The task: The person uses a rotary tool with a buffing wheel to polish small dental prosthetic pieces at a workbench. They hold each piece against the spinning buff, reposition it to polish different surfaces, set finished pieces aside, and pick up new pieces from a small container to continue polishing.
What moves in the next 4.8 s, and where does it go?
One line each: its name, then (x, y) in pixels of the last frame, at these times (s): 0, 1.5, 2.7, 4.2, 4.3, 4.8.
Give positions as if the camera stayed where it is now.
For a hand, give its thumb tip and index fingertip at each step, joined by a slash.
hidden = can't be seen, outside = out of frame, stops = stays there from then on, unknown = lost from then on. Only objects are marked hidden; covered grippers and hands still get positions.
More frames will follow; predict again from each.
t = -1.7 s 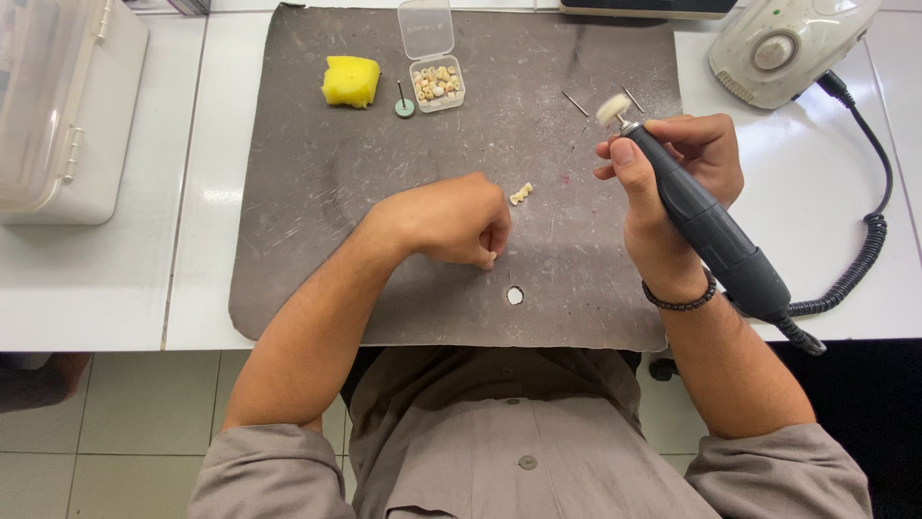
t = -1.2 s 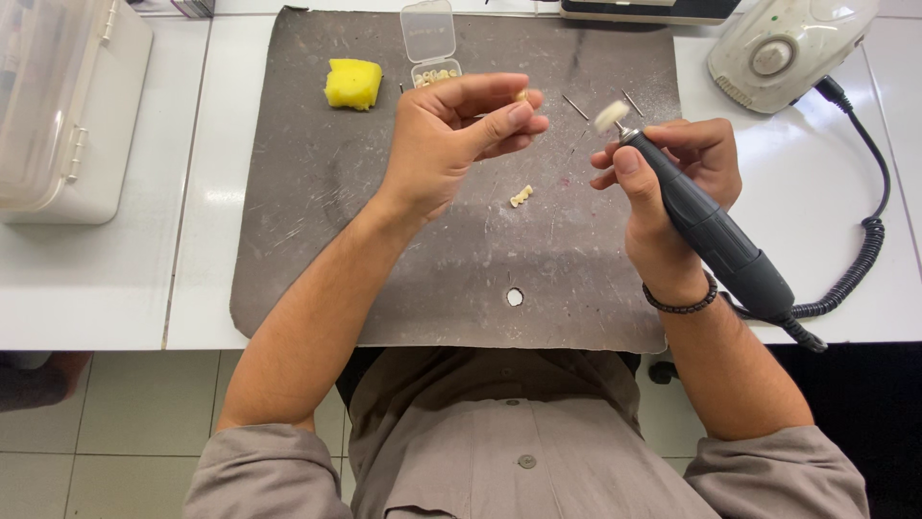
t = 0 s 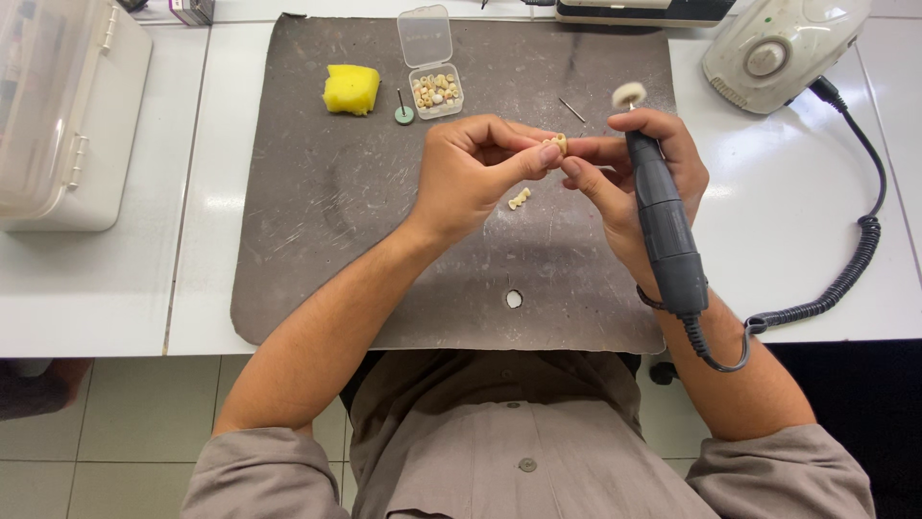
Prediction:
dark gray rotary tool with buffing wheel: (663, 219) (648, 235) (636, 243) (696, 231) stops
left hand: (548, 148)/(547, 148) (552, 171)/(554, 150) stops
right hand: (576, 159)/(612, 126) (576, 159)/(619, 129) (573, 165)/(618, 142) (591, 171)/(614, 152) (582, 180)/(606, 161) (578, 182)/(599, 165)

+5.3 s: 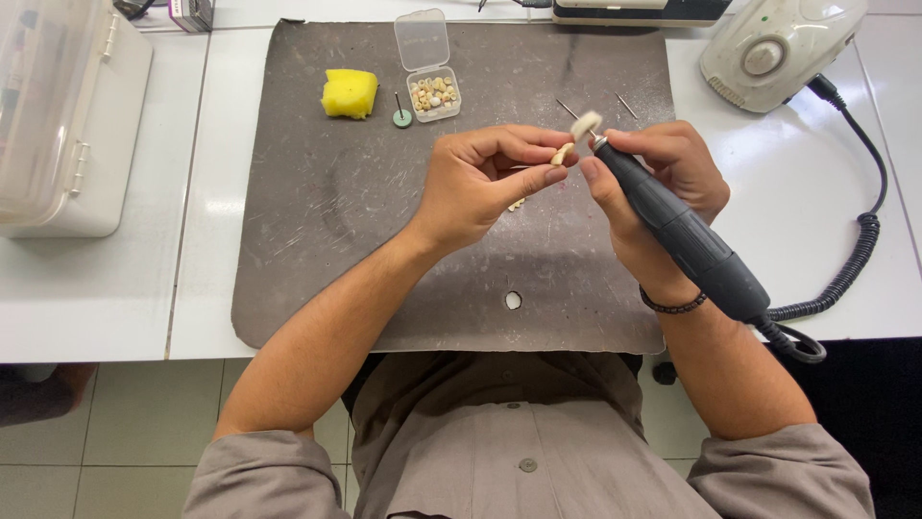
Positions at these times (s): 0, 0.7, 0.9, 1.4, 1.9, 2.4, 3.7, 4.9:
dark gray rotary tool with buffing wheel: (681, 232) (687, 242) (698, 232) (695, 228) (700, 212) (639, 217) (610, 263) (596, 193)
small ivory dental prosthetic piece: (562, 153) (547, 147) (552, 156) (550, 151) (552, 150) (533, 165) (536, 218) (527, 146)
left hand: (552, 172)/(555, 160) (531, 141)/(549, 135) (534, 151)/(552, 150) (533, 147)/(553, 146) (536, 151)/(548, 142) (497, 392)/(499, 369) (399, 263)/(392, 260) (358, 217)/(362, 230)
right hand: (590, 168)/(611, 154) (591, 180)/(615, 167) (600, 176)/(624, 151) (588, 181)/(605, 163) (629, 136)/(615, 119) (544, 176)/(564, 138) (544, 227)/(557, 197) (534, 150)/(553, 121)

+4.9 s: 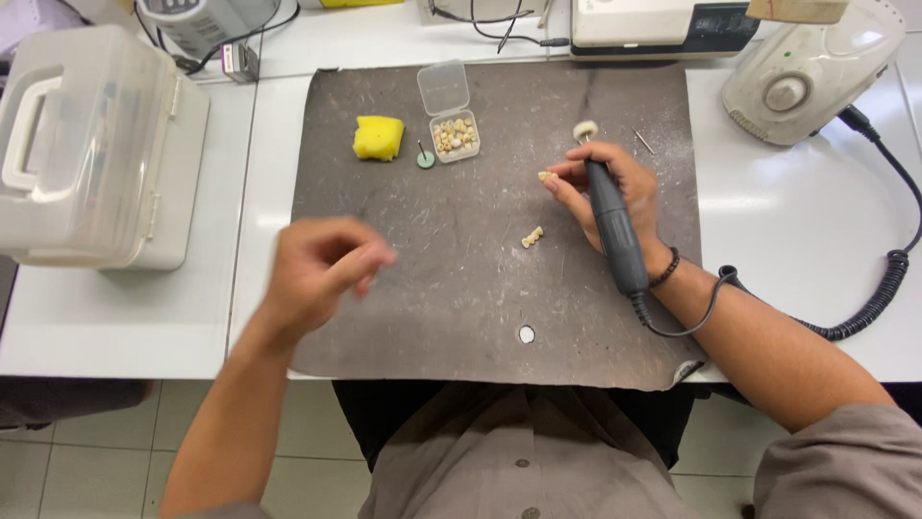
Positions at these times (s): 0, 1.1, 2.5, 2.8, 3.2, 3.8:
dark gray rotary tool with buffing wheel: (614, 222) (628, 240) (640, 249) (640, 246) (631, 286) (633, 301)
small ivory dental prosthetic piece: (546, 176) (562, 190) (537, 212) (531, 205) (538, 225) (537, 235)
left hand: (384, 253)/(388, 263) (537, 251)/(504, 258) (525, 222)/(534, 204) (517, 212)/(523, 191) (526, 240)/(531, 220) (530, 248)/(535, 225)
right hand: (553, 180)/(572, 152) (568, 194)/(588, 165) (557, 218)/(566, 179) (556, 211)/(571, 170) (554, 235)/(569, 200) (555, 252)/(574, 213)

